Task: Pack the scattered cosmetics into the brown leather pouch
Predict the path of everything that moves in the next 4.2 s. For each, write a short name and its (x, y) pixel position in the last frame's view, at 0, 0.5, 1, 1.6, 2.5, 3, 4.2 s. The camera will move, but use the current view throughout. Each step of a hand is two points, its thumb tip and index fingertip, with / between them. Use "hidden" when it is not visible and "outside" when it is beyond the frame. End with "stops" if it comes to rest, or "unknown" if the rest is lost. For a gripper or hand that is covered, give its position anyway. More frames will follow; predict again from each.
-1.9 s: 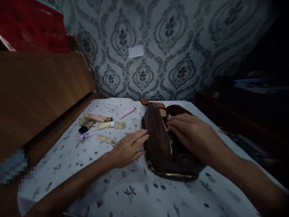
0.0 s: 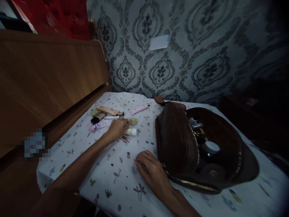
white slim cosmetic tube: (112, 118) hidden hidden (142, 133) (140, 140) stops
left hand: (127, 123)/(127, 124) (114, 119)/(113, 118) (117, 121)/(116, 121) (149, 137)/(147, 124) (137, 124)/(134, 132) stops
right hand: (137, 160)/(136, 166) (134, 165)/(135, 170) (134, 163)/(136, 168) (137, 140)/(139, 136) (138, 142)/(141, 146) (142, 141)/(141, 146) (141, 143)/(141, 147)

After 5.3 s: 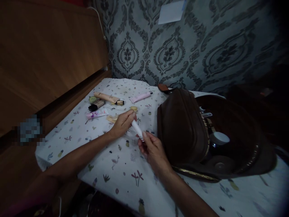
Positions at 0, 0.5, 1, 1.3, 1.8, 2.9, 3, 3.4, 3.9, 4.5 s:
white slim cosmetic tube: (137, 129) (138, 128) (138, 126) (138, 129) (138, 132) (142, 130) (142, 130) (144, 124) outside (249, 106)
left hand: (136, 113)/(134, 122) (136, 112)/(135, 120) (139, 118)/(135, 120) (140, 117)/(129, 122) (139, 117)/(130, 124) (141, 119)/(138, 123) (141, 118)/(138, 122) (142, 115)/(139, 119) (215, 125)/(226, 108) (189, 133)/(202, 129)
right hand: (141, 131)/(140, 140) (144, 130)/(140, 136) (141, 131)/(140, 136) (138, 133)/(139, 134) (144, 130)/(138, 139) (148, 128)/(142, 139) (149, 128)/(144, 137) (155, 129)/(150, 140) unknown

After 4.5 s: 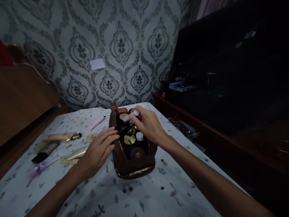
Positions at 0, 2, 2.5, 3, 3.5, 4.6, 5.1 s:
gold and black cosmetic bottle: (75, 137) (75, 137) (75, 137) (75, 137) (75, 134) (74, 147) (74, 147)
left hand: (112, 144)/(120, 138) (100, 160)/(104, 149) (82, 155)/(84, 147) (77, 143)/(81, 144) (75, 138)/(79, 134) (49, 143)/(51, 140) (48, 144)/(46, 145)
right hand: (131, 115)/(131, 116) (116, 116)/(117, 114) (68, 172)/(62, 176) (83, 166)/(77, 163) (83, 165)/(78, 165) (89, 159)/(87, 158) (89, 159)/(87, 158)

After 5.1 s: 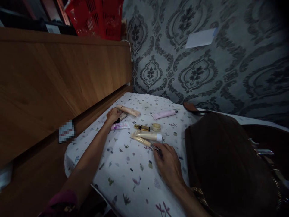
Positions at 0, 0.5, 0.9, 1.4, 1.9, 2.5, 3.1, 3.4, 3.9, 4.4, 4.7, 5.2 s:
gold and black cosmetic bottle: (143, 128) (143, 128) (143, 128) (143, 128) (144, 128) (162, 141) (165, 140) (164, 139) (166, 145) (168, 146) stops
small pink lip gloss: hidden hidden (129, 114) (132, 119) stops
left hand: (121, 113)/(119, 112) (122, 109)/(122, 108) (126, 109)/(126, 110) (131, 115)/(134, 117) (145, 128)/(147, 128) (165, 144)/(168, 143) (164, 136)/(165, 135) (165, 135)/(165, 135) (166, 134)/(166, 137) (169, 135)/(159, 139) (169, 134)/(157, 138) (169, 134)/(164, 137)
right hand: (156, 149)/(152, 146) (156, 149)/(152, 146) (155, 149)/(152, 146) (155, 149)/(152, 145) (157, 147)/(154, 144) (167, 139)/(164, 141) (165, 138)/(166, 143) (164, 139)/(163, 144) (162, 146)/(159, 146) (163, 147)/(165, 149) stops

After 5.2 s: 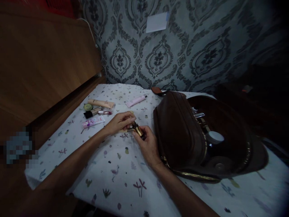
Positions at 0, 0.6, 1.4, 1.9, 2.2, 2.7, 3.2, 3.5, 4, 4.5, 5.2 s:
left hand: (136, 118)/(135, 122) (135, 119)/(134, 119) (135, 119)/(132, 120) (135, 119)/(134, 119) (135, 119)/(134, 120) (135, 118)/(132, 121) (134, 114)/(129, 120) (133, 113)/(128, 120) (135, 114)/(130, 122) (133, 112)/(127, 121) (134, 113)/(127, 122)
right hand: (134, 132)/(137, 131) (135, 131)/(136, 130) (137, 128)/(134, 133) (135, 130)/(139, 124) (136, 129)/(139, 130) (140, 126)/(138, 133) (143, 125)/(135, 127) (134, 130)/(136, 127) (143, 125)/(136, 135) (135, 129)/(135, 129) (138, 126)/(134, 137)

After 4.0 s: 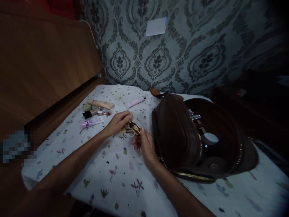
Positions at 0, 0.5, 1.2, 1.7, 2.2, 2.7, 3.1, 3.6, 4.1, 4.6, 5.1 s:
gold and black cosmetic bottle: (135, 128) (134, 128) (132, 129) (133, 127) (178, 136) (269, 140) (260, 143) (242, 135) (252, 151) (253, 150) (254, 127)
left hand: (134, 114)/(129, 122) (132, 113)/(126, 121) (133, 114)/(125, 122) (132, 112)/(125, 121) (166, 104)/(162, 122) (208, 157)/(221, 152) (182, 151)/(202, 152) (180, 151)/(202, 154) (215, 173)/(213, 153) (204, 179)/(226, 188) (193, 175)/(220, 185)
right hand: (141, 125)/(135, 136) (133, 129)/(134, 130) (137, 127)/(133, 137) (133, 130)/(133, 130) (185, 144)/(175, 133) outside/(286, 136) (278, 150)/(271, 136) (248, 136)/(235, 128) (248, 154)/(240, 155) (249, 157)/(242, 159) (275, 130)/(248, 122)

